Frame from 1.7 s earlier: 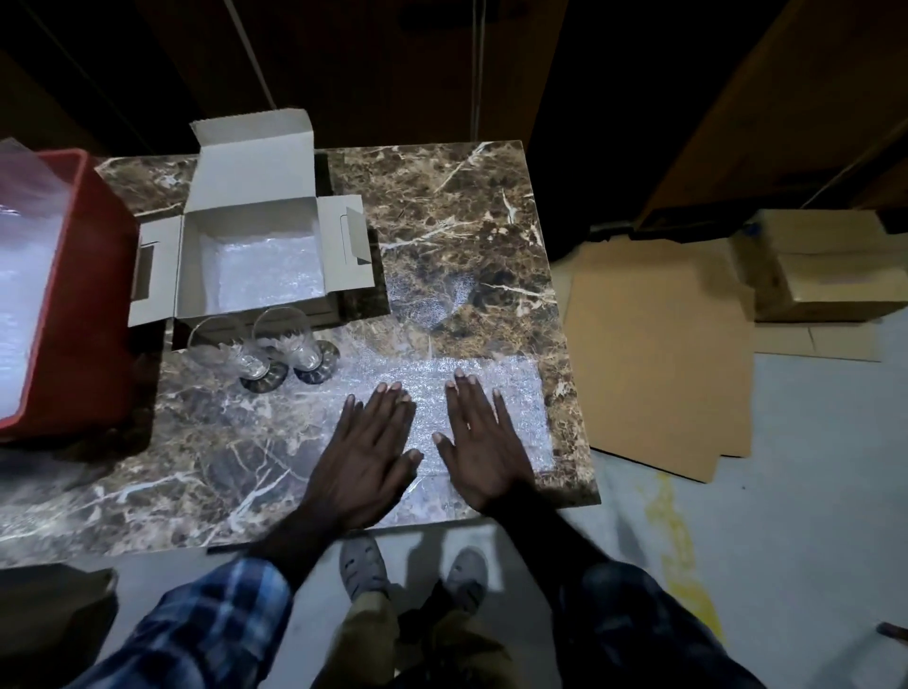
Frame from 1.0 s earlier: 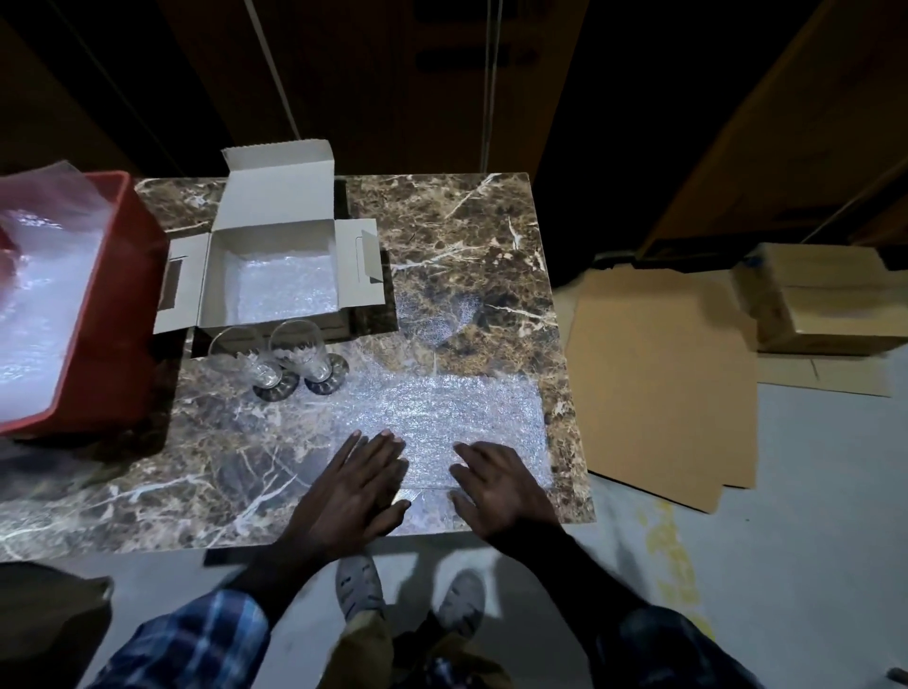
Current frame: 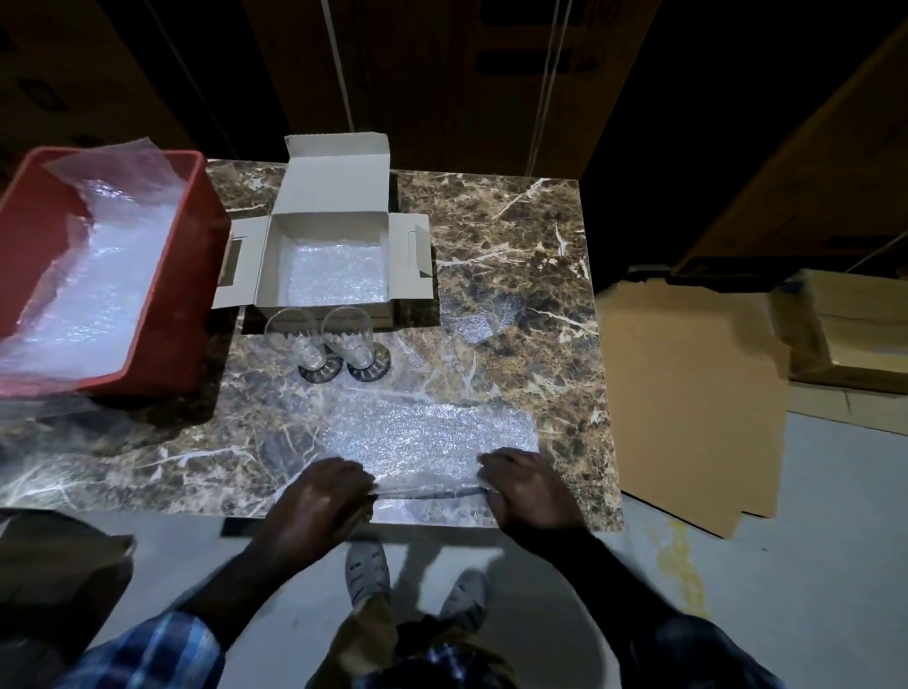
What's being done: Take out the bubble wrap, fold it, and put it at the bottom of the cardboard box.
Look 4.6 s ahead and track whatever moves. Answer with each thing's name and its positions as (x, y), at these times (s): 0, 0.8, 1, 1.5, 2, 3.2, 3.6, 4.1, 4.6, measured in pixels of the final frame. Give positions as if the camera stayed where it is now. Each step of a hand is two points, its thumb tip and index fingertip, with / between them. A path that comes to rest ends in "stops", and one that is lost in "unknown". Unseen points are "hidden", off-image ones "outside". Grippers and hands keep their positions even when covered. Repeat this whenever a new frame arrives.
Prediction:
clear bubble wrap sheet: (428, 446) (433, 430) stops
left hand: (374, 492)/(371, 490) (351, 416)/(343, 426) (353, 419)/(344, 420) (352, 409)/(346, 414) (347, 405)/(339, 409) (393, 443)/(384, 395) (390, 454)/(381, 403) (411, 458)/(416, 427) (402, 451)/(410, 432)
right hand: (493, 492)/(483, 479) (524, 428)/(536, 451) (532, 429)/(543, 457) (531, 428)/(541, 448) (534, 430)/(546, 440) (457, 437)/(483, 401) (479, 453)/(511, 409) (476, 451)/(473, 443) (465, 453)/(457, 442)

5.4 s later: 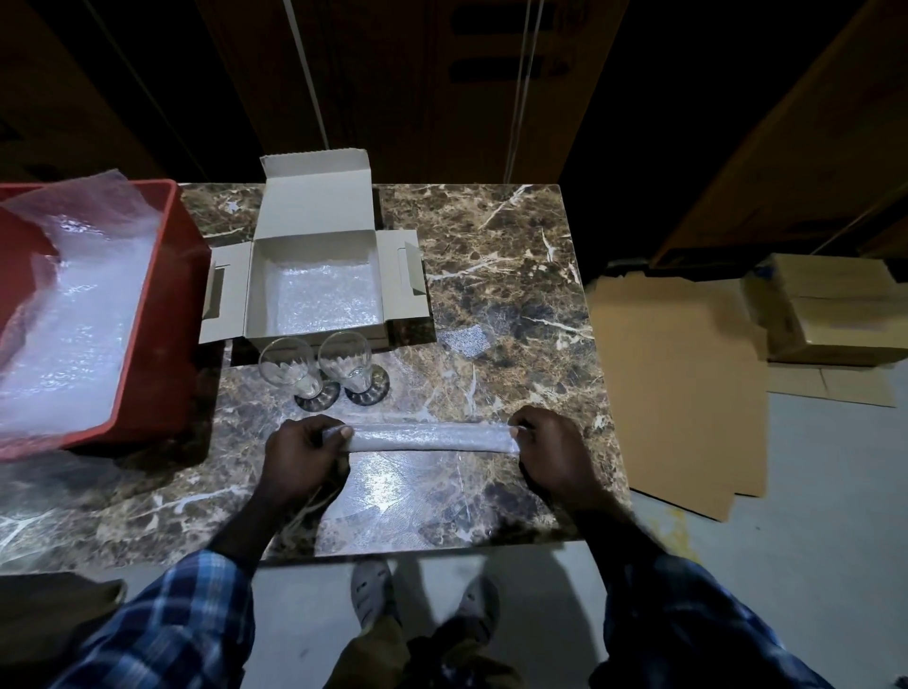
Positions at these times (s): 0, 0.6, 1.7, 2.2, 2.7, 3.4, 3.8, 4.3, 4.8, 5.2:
left hand: (349, 432)/(348, 443) (367, 439)/(360, 418) (390, 432)/(378, 433) (351, 436)/(353, 435) (354, 428)/(338, 419) (429, 477)/(434, 437) (409, 463)/(407, 422) (414, 461)/(406, 417) (368, 460)/(364, 419) (417, 457)/(416, 426)
right hand: (519, 430)/(511, 428) (489, 428)/(489, 410) (470, 430)/(481, 434) (499, 438)/(508, 440) (518, 433)/(533, 423) (472, 448)/(475, 430) (458, 464)/(462, 429) (458, 462)/(473, 422) (509, 450)/(518, 428) (466, 458)/(457, 438)

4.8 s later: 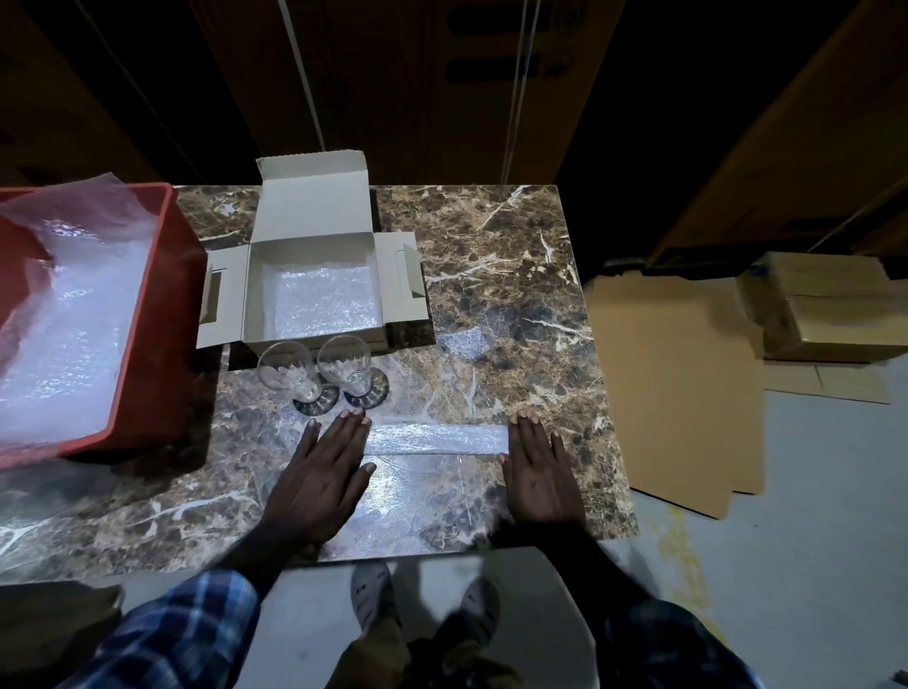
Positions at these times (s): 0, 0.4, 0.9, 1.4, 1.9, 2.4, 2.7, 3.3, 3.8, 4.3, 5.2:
clear bubble wrap sheet: (437, 438) (435, 438) (434, 440) (436, 440) (440, 438) (439, 436) (440, 434) (427, 433) (399, 434) (367, 437) (377, 438)
left hand: (368, 465)/(364, 422) (417, 460)/(416, 429) (414, 456)/(421, 437) (424, 479)/(430, 440) (433, 486)/(430, 442) (397, 474)/(385, 431) (422, 486)/(416, 441) (396, 484)/(397, 440) (401, 483)/(405, 444) (347, 429)/(354, 461) (335, 435)/(334, 426)
right hand: (509, 453)/(518, 430) (466, 461)/(457, 441) (451, 464)/(447, 442) (467, 460)/(463, 444) (475, 440)/(482, 437) (497, 441)/(531, 438) (490, 432)/(532, 434) (467, 422)/(477, 423) (438, 451)/(457, 408) (415, 444)/(406, 429) (426, 463)/(416, 443)

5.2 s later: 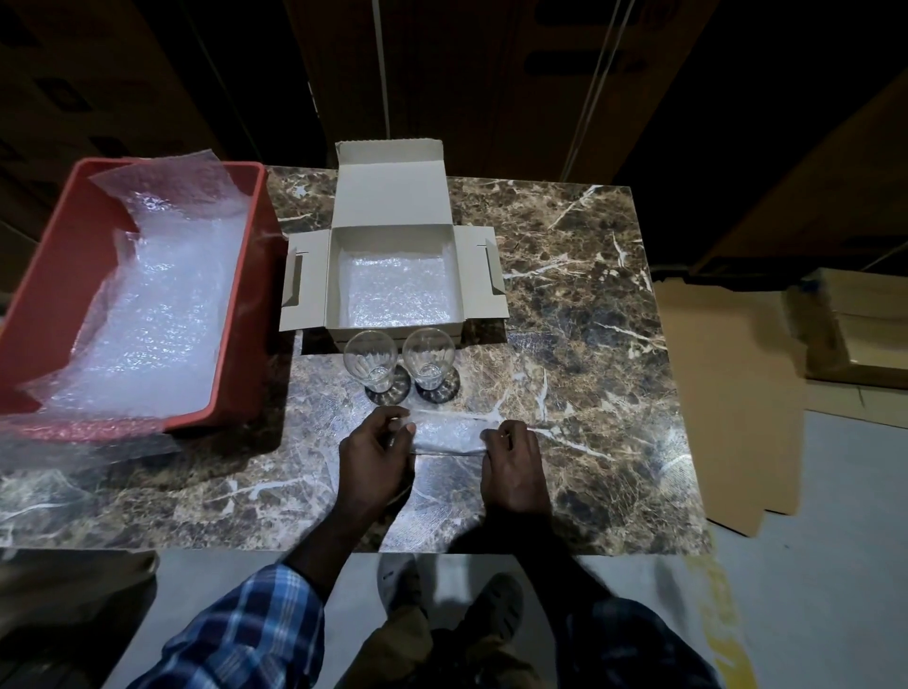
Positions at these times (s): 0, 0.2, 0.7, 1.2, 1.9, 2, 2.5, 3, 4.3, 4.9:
clear bubble wrap sheet: (448, 433) (446, 433) (433, 434) (430, 439) (452, 439) (446, 439) (453, 442) (458, 441) (423, 437) (418, 436)
left hand: (409, 427)/(409, 418) (402, 428)/(401, 419) (390, 437)/(395, 425) (397, 454)/(410, 427) (437, 479)/(428, 432) (426, 482)/(410, 431) (442, 484)/(428, 434) (450, 490)/(446, 443) (412, 433)/(404, 438) (395, 435)/(385, 442)
right hand: (493, 462)/(485, 441) (489, 455)/(485, 441) (463, 459)/(464, 436) (446, 473)/(448, 432) (472, 470)/(483, 432) (474, 466)/(485, 434) (475, 449)/(495, 419) (481, 445)/(497, 419) (437, 453)/(430, 441) (438, 449)/(440, 440)

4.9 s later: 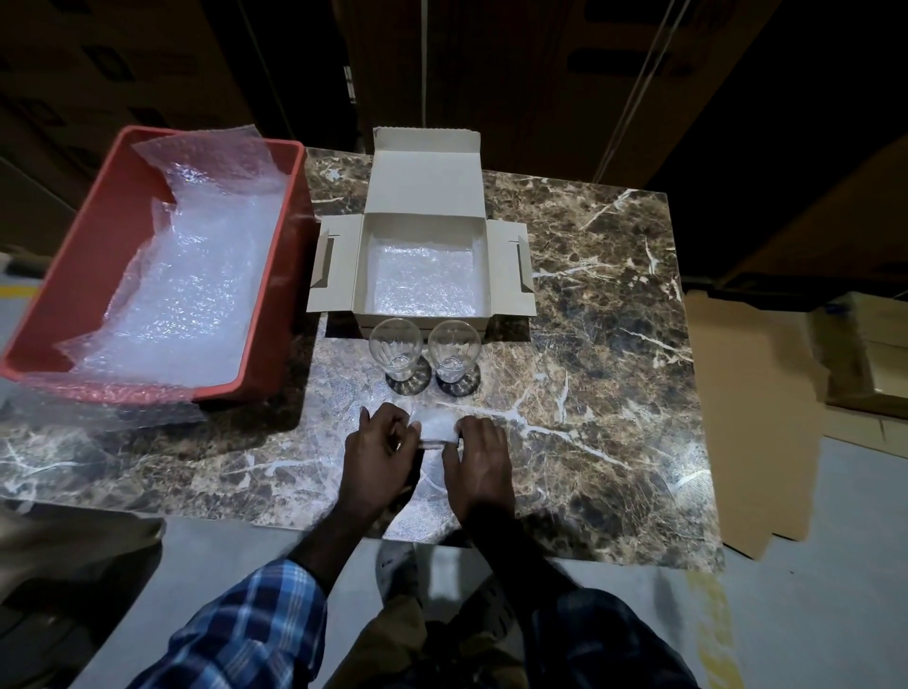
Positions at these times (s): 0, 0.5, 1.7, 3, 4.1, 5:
clear bubble wrap sheet: (436, 428) (429, 432) (436, 426) (414, 433) (428, 437) (461, 341)
left hand: (414, 425)/(403, 431) (407, 439)/(406, 432) (420, 451)/(424, 439) (396, 420)/(402, 419) (411, 443)/(421, 420) (466, 367)/(433, 304)
right hand: (454, 442)/(457, 433) (451, 443)/(454, 439) (438, 433)/(450, 421) (422, 440)/(424, 432) (416, 447)/(422, 433) (472, 354)/(466, 330)

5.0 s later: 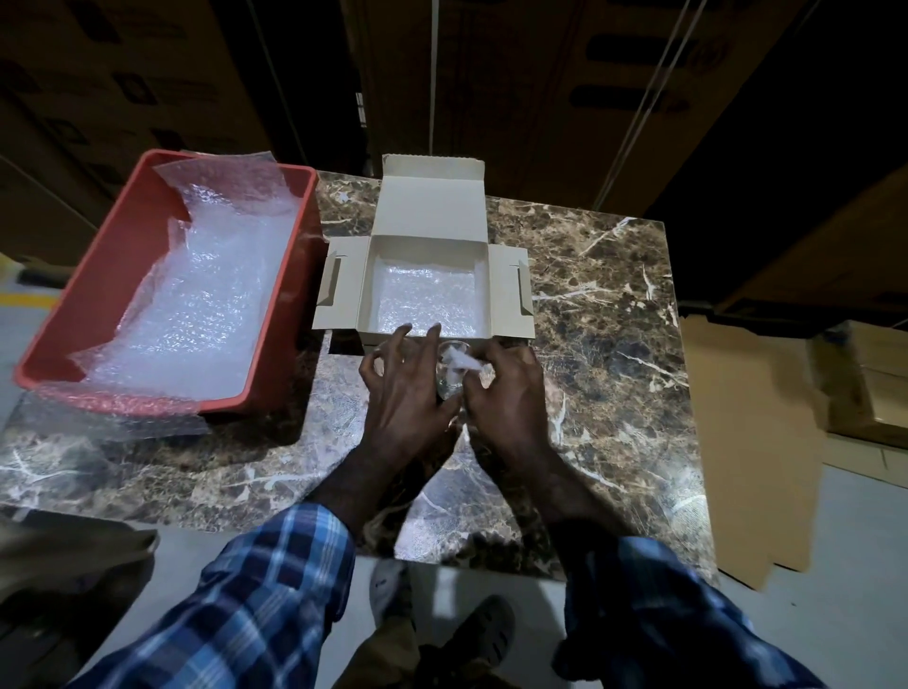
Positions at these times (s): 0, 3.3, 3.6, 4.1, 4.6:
clear bubble wrap sheet: (461, 361) (468, 383) stops
left hand: (465, 386)/(435, 325) (478, 409)/(455, 366) (477, 410)/(453, 354) (400, 446)/(398, 409) (132, 380)/(143, 357)
right hand: (471, 374)/(466, 351) (482, 367)/(489, 389) (492, 380)/(478, 368) (467, 409)/(470, 365) (230, 366)/(229, 345)

